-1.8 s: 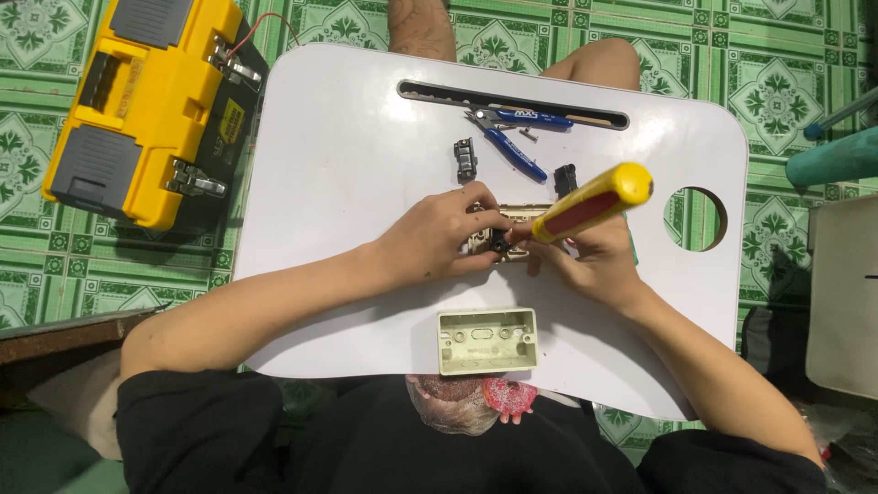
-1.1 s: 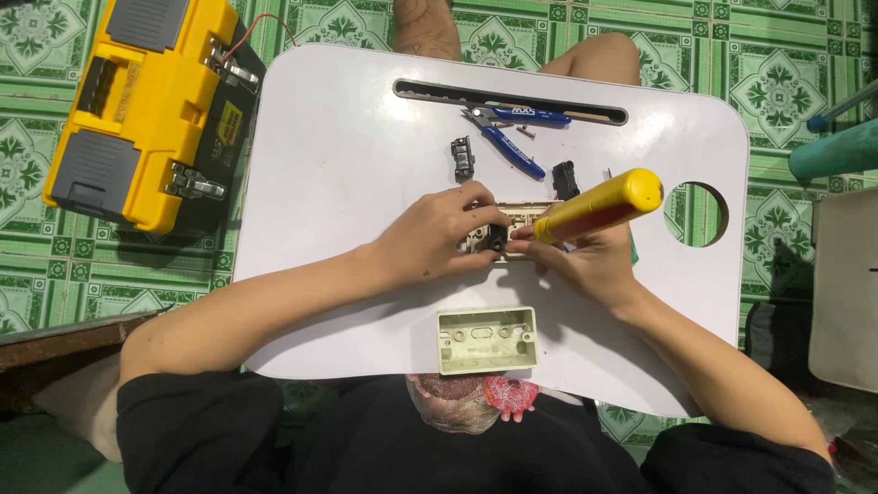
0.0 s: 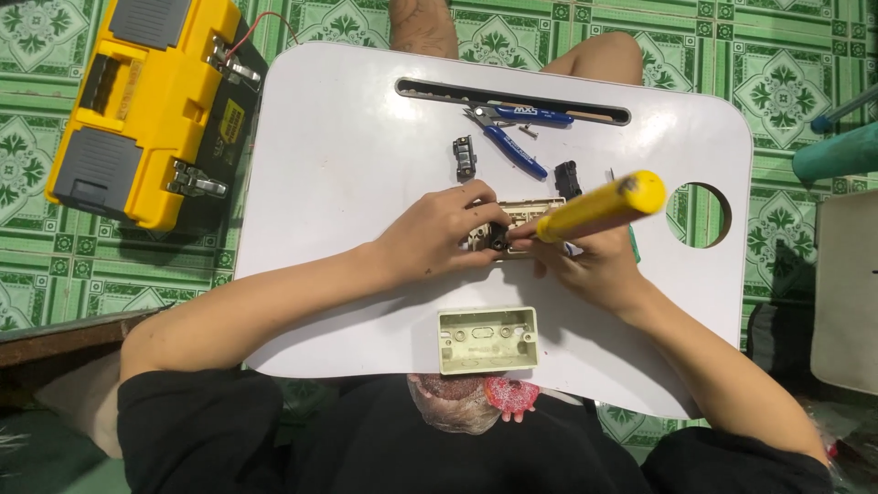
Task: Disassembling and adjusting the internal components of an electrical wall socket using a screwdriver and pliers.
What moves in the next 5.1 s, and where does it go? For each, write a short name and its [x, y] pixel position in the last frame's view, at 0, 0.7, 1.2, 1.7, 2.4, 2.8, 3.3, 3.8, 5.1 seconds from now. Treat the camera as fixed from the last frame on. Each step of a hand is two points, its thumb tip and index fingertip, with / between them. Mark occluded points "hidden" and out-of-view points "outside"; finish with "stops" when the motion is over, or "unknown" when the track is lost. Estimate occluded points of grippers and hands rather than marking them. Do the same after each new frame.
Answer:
yellow and red screwdriver: [571, 220] [570, 212] [559, 241] [599, 163] [652, 146] [635, 153] stops
cream wall socket faceplate: [514, 228] [516, 227] [515, 226] [517, 233] [512, 245] [511, 249] [500, 261] stops
short blue wire: hidden hidden hidden hidden [567, 253] [567, 253] [559, 226] [559, 238] hidden
left hand: [497, 251]/[501, 221] [496, 249]/[502, 222] [495, 250]/[501, 221] [495, 252]/[500, 222] [486, 257]/[499, 227] [484, 260]/[497, 232] [467, 262]/[494, 224] [475, 270]/[484, 225] [495, 243]/[513, 226]
right hand: [525, 240]/[514, 231] [526, 238]/[515, 231] [511, 244]/[522, 242] [548, 209]/[554, 209] [651, 183]/[659, 180] [646, 182]/[657, 176] [568, 236]/[575, 231] [565, 244]/[576, 240] [529, 234]/[518, 238]

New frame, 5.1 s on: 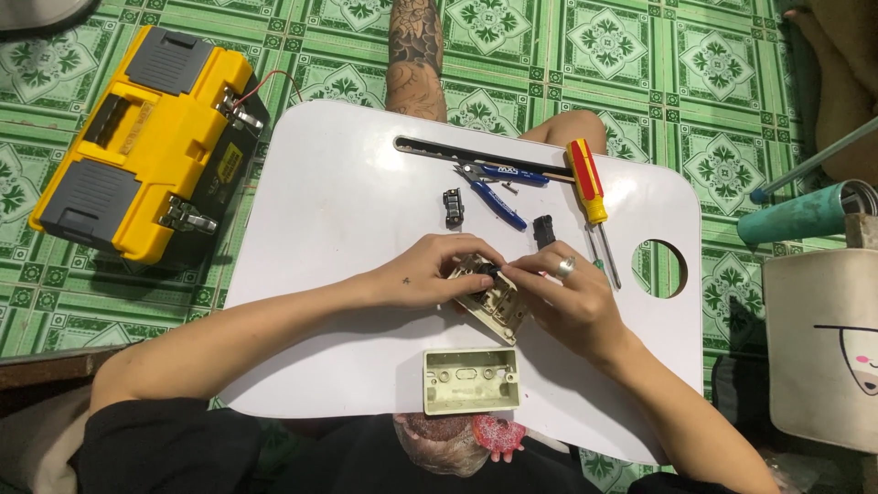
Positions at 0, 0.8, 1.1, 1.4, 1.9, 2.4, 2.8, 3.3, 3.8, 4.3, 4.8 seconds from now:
cream wall socket faceplate: [491, 298] [490, 277] [473, 263] [469, 265] [474, 265] [479, 275] stops
small green screwdriver: [595, 255] hidden hidden hidden [595, 257] [536, 274] [534, 272] [530, 269] stops
short blue wire: hidden [511, 240] [491, 219] [484, 215] [494, 220] [507, 238] stops
left hand: [486, 280]/[501, 267] [474, 241]/[484, 239] [455, 215]/[465, 215] [452, 214]/[461, 214] [459, 224]/[468, 220] [471, 238]/[479, 238] [473, 239]/[481, 239] [474, 239]/[481, 239] [475, 238]/[483, 240] stops
right hand: [516, 271]/[507, 274] [576, 240]/[585, 242] [582, 249]/[592, 241] [580, 243]/[593, 236] [579, 241]/[577, 236] [513, 269]/[517, 265] [515, 265]/[518, 263] [511, 261]/[515, 260] stops

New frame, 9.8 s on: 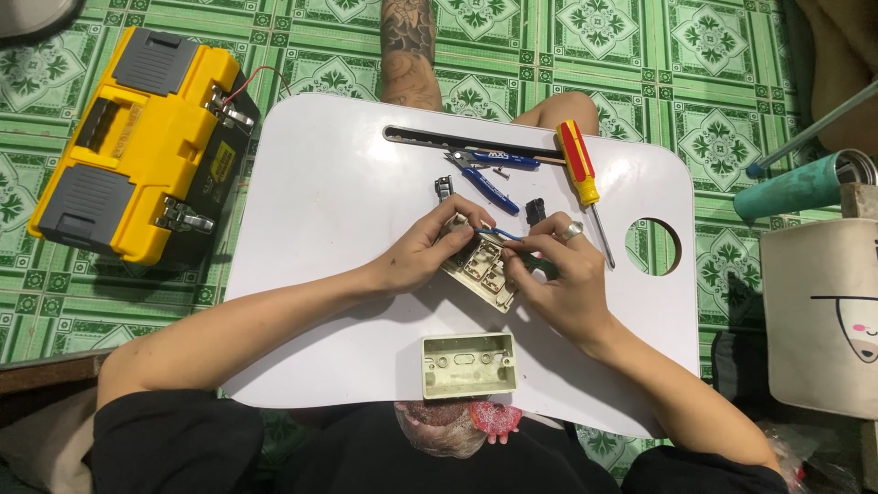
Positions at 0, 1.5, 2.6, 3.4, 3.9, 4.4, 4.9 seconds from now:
short blue wire: [501, 233] [497, 239] [493, 251] [489, 259] [492, 256] [490, 252] [490, 246]

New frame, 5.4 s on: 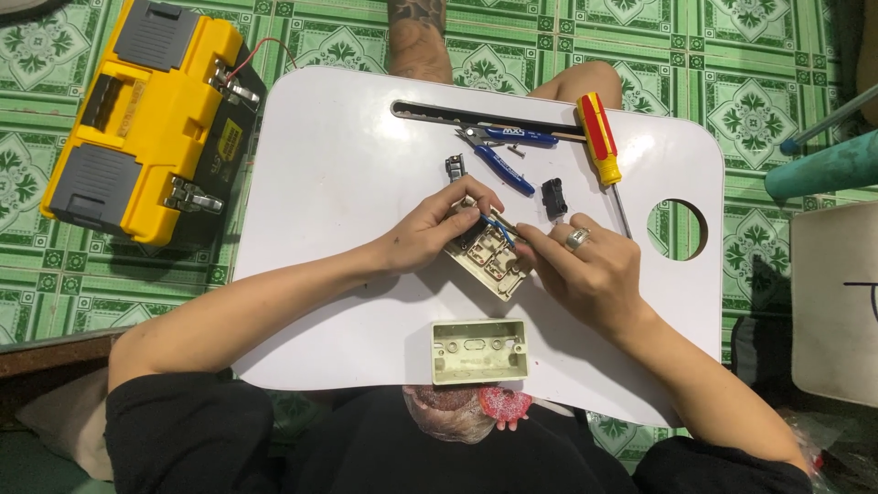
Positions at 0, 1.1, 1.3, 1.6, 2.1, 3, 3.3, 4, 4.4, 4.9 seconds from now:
cream wall socket faceplate: [488, 252] [487, 256] [488, 255] [489, 255] [488, 257] [485, 259] [484, 258] [481, 255] [485, 253] [485, 233]
small green screwdriver: [524, 239] [530, 242] [530, 240] [531, 247] [530, 249] [522, 249] [519, 244] [519, 239] [534, 242] [601, 201]
short blue wire: [501, 231] [502, 230] [503, 229] [504, 230] [504, 232] [502, 232] [500, 230] [496, 224] [499, 225] [499, 212]
left hand: [479, 215]/[486, 224] [478, 216]/[487, 227] [477, 217]/[486, 224] [479, 217]/[488, 226] [479, 219]/[487, 228] [475, 213]/[495, 227] [470, 212]/[490, 226] [464, 205]/[482, 217] [464, 210]/[483, 219] [478, 220]/[483, 206]
right hand: [526, 235]/[523, 230] [532, 238]/[539, 234] [532, 237]/[541, 233] [530, 244]/[535, 236] [531, 243]/[529, 235] [530, 246]/[527, 242] [525, 241]/[522, 235] [520, 233]/[521, 227] [518, 240]/[519, 230] [573, 196]/[577, 187]

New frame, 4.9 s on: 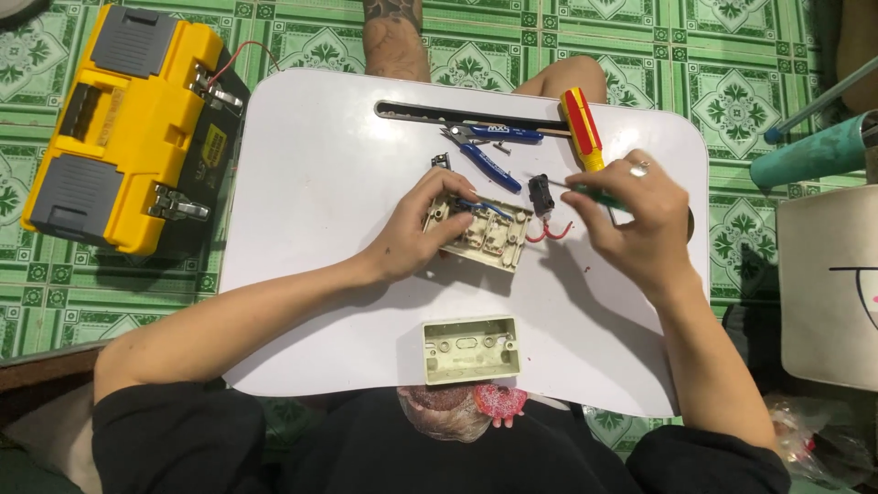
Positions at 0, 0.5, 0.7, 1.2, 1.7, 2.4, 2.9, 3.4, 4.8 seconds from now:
cream wall socket faceplate: [477, 231] [489, 193] [492, 195] [492, 197] [497, 211] [497, 218] [498, 211] stops
small green screwdriver: [593, 195] [543, 257] [532, 265] [542, 279] [522, 283] [516, 286] hidden hidden hidden
short blue wire: [491, 209] [496, 189] [498, 201] [502, 193] [514, 204] [513, 210] [501, 189] stops
short red wire: [547, 233] [533, 240] [525, 247] [503, 247] [492, 236] [492, 231] [491, 228] [497, 223] [491, 217]
left hand: [470, 218]/[475, 203] [479, 226]/[480, 179] [480, 224]/[484, 184] [475, 227]/[486, 176] [480, 241]/[494, 189] [481, 242]/[498, 189] [470, 209]/[484, 167] [476, 213]/[481, 214] [471, 208]/[476, 210]
right hand: [565, 191]/[568, 181] [564, 241]/[546, 236] [555, 242]/[541, 240] [522, 248]/[518, 246] [511, 250]/[506, 238] [502, 249]/[493, 240] [549, 244]/[544, 232] [531, 230]/[524, 230] [522, 232]/[512, 230]

